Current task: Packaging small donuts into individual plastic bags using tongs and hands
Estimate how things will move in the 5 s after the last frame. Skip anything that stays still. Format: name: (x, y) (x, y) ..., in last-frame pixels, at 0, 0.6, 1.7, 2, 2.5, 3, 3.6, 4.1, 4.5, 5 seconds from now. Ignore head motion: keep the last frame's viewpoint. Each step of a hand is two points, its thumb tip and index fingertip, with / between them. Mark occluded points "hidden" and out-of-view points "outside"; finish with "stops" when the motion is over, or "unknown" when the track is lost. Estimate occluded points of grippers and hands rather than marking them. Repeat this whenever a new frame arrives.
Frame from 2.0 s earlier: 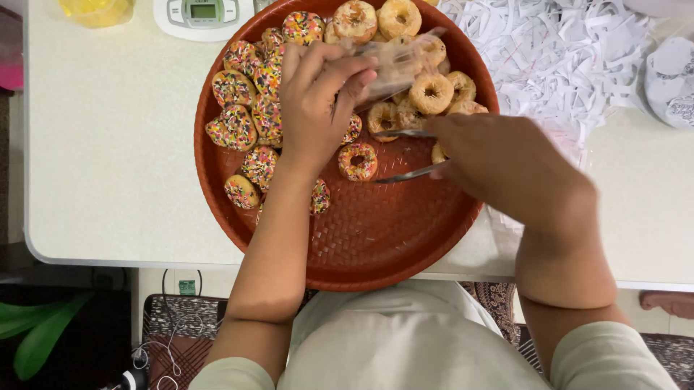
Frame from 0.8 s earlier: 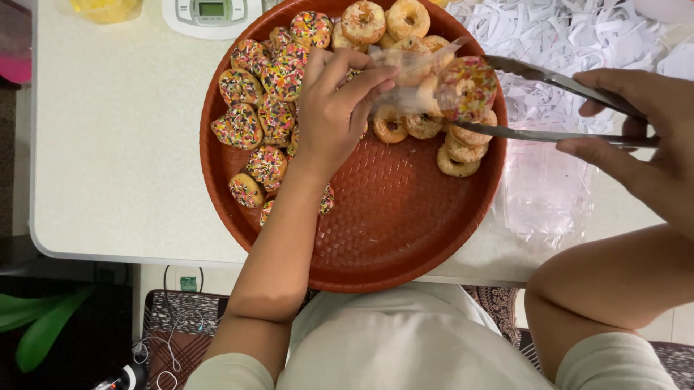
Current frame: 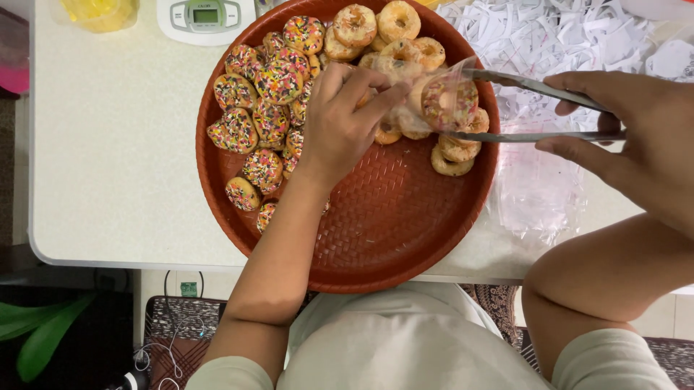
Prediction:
metal tongs: (548, 113) (526, 116) (527, 127) (571, 116) (519, 123) (577, 102) (626, 51) (629, 51) (637, 52) (652, 25)
ring donut with sprinkles: (449, 101) (442, 107) (431, 132) (424, 125) (401, 138) (406, 132) (453, 209) (459, 213) (451, 115) (451, 115)
small clear plastic bag: (428, 95) (426, 109) (421, 132) (418, 127) (415, 139) (417, 133) (461, 215) (465, 215) (461, 207) (461, 207)
left hand: (386, 88)/(407, 86) (420, 113)/(425, 99) (426, 140)/(413, 129) (422, 131)/(408, 126) (427, 135)/(421, 129) (422, 128)/(424, 132) (461, 200)/(466, 208) (481, 199)/(479, 199) (444, 152)/(452, 136) (168, 100)/(185, 110)
right hand: (545, 144)/(551, 81) (528, 143)/(529, 83) (530, 153)/(519, 94) (568, 135)/(564, 89) (520, 139)/(508, 101) (585, 125)/(589, 78) (636, 80)/(651, 44) (641, 85)/(661, 39) (652, 85)/(665, 45) (672, 52)/(670, 48)

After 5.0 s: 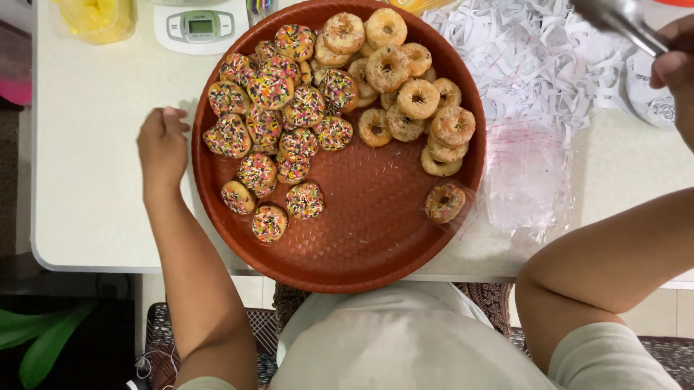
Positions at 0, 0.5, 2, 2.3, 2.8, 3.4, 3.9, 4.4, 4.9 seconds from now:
metal tongs: (634, 26) hidden (549, 69) (580, 55) (511, 108) (535, 51) (544, 48) (453, 68) (448, 73)
round red-brown tray of donuts: (339, 145) (340, 143) (321, 132) stops
small clear plastic bag: hidden hidden hidden hidden (445, 129) (436, 125) (436, 124) (431, 118) (428, 124)
left hand: (166, 108)/(183, 117) (185, 126)/(204, 130) (385, 77)/(398, 81) (409, 97)/(402, 104) (458, 167)/(439, 75) (428, 112)/(432, 123) (419, 103)/(415, 131) (416, 108)/(409, 125) (428, 119)/(424, 131)

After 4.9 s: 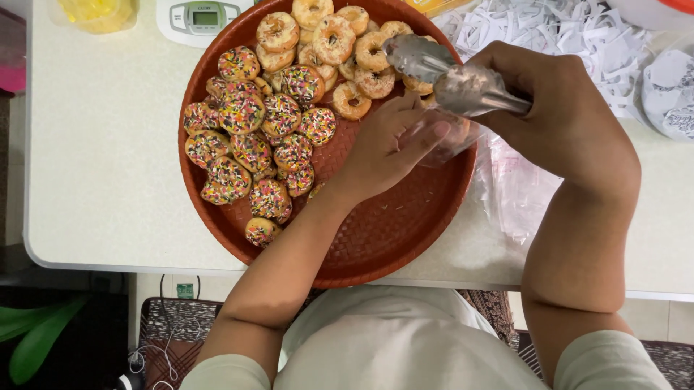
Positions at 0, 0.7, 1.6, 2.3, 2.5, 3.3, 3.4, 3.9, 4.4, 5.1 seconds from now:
metal tongs: (466, 85) (512, 49) (509, 96) (482, 135) (476, 143) (478, 165) (478, 164) (482, 142) (482, 144) (470, 161)
small clear plastic bag: (442, 135) (441, 114) (434, 107) (446, 130) (446, 134) (436, 175) (437, 174) (438, 173) (442, 169) (433, 165)
left hand: (444, 131)/(437, 142) (441, 120)/(420, 132) (434, 117)/(412, 113) (448, 142)/(460, 110) (448, 141)/(453, 120) (450, 147)/(415, 145) (449, 147)/(416, 142) (448, 137)/(427, 141) (446, 136)/(427, 141) (437, 130)/(421, 131)
right hand: (461, 109)/(467, 94) (481, 95)/(492, 80) (517, 99)/(520, 78) (482, 144)/(465, 114) (481, 146)/(463, 137) (479, 178)/(460, 169) (478, 177)/(459, 167) (490, 154)/(474, 143) (478, 156)/(461, 143) (472, 171)/(453, 156)

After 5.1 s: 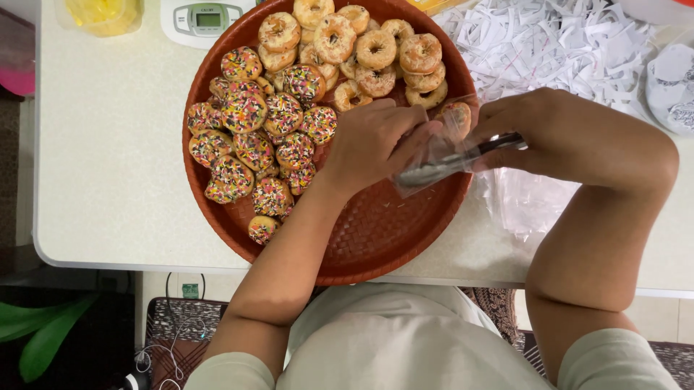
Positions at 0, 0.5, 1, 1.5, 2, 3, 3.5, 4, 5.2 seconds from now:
metal tongs: (468, 158) (472, 148) (486, 125) (490, 124) (498, 114) (396, 183) (399, 166) (425, 139) (553, 100)
small clear plastic bag: (432, 163) (428, 163) (434, 156) (447, 141) (447, 126) (331, 48) (363, 53) (383, 77) (411, 86)
chocolate donut with rainbow sprinkles: hidden hidden hidden hidden hidden (326, 199) (355, 173) (372, 148) (456, 83)
left hand: (435, 128)/(419, 128) (436, 125)/(414, 121) (438, 130)/(428, 118) (437, 119)/(423, 116) (438, 126)/(432, 110) (314, 56)/(312, 52) (340, 62)/(338, 62) (367, 76)/(365, 71) (394, 89)/(394, 78)
right hand: (471, 168)/(451, 154) (486, 160)/(458, 139) (497, 132)/(480, 119) (502, 131)/(485, 116) (514, 125)/(491, 102) (409, 199)/(395, 172) (414, 184)/(400, 158) (434, 158)/(417, 124) (561, 128)/(561, 69)

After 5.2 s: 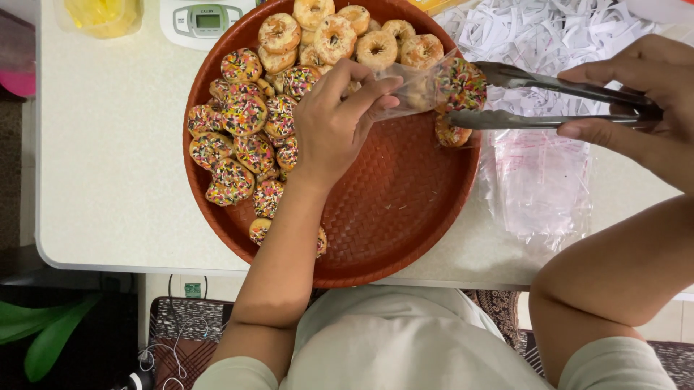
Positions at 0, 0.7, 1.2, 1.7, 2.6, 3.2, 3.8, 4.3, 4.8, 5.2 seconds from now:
metal tongs: (558, 102) (567, 100) (577, 104) (547, 108) (528, 116) (511, 131) (562, 115) (536, 20) (500, 46) (481, 55)
small clear plastic bag: (414, 89) (418, 93) (421, 97) (420, 95) (415, 113) (404, 143) (410, 133) (411, 102) (421, 107) (414, 109)
chocolate donut with rainbow sprinkles: (460, 86) (467, 87) (474, 94) (444, 99) (437, 115) (420, 137) (418, 122) (412, 89) (416, 96) (407, 115)
left hand: (397, 91)/(397, 81) (399, 98)/(404, 84) (398, 103)/(407, 86) (401, 100)/(404, 84) (411, 115)/(419, 92) (422, 146)/(391, 128) (417, 128)/(383, 133) (406, 100)/(407, 67) (415, 111)/(407, 100) (418, 116)/(414, 96)
right hand: (566, 130)/(566, 70) (575, 129)/(577, 66) (586, 130)/(584, 66) (557, 139)/(554, 73) (538, 145)/(528, 83) (515, 154)/(501, 98) (562, 146)/(568, 77) (547, 39)/(540, 49) (448, 91)/(462, 83) (451, 94)/(465, 90)

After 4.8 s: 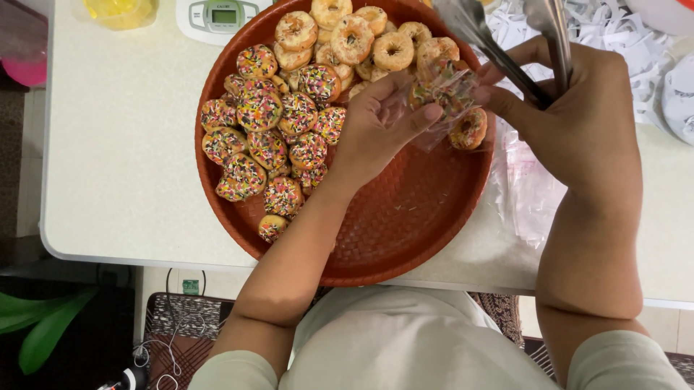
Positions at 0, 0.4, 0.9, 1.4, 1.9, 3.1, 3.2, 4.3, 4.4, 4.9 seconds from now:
metal tongs: (526, 49) (507, 57) (464, 74) (453, 90) (617, 50) (636, 65) (632, 61) (615, 71) (597, 68) (485, 82)
small clear plastic bag: (442, 106) (435, 109) (438, 131) (448, 132) (455, 132) (442, 144) (443, 144) (455, 137) (453, 140) (427, 143)
chocolate donut with rainbow sprinkles: (441, 95) (431, 113) (439, 140) (451, 132) (449, 136) (436, 147) (438, 148) (448, 138) (445, 143) (424, 143)
small clear plastic bag: hidden hidden hidden hidden hidden hidden hidden (570, 143) (542, 126) (456, 150)
left hand: (438, 110)/(429, 99) (439, 115)/(435, 96) (416, 95)/(417, 97) (437, 153)/(426, 139) (437, 160)/(432, 130) (440, 178)/(433, 137) (439, 173)/(440, 131) (477, 161)/(462, 107) (484, 163)/(467, 104) (475, 160)/(471, 157)
right hand: (470, 92)/(486, 85) (473, 95)/(488, 91) (467, 117)/(509, 125) (474, 119)/(483, 120) (593, 116)/(612, 97) (622, 104)/(625, 117) (611, 111)/(611, 115) (594, 107)/(588, 105) (568, 110)/(565, 103) (489, 116)/(525, 118)

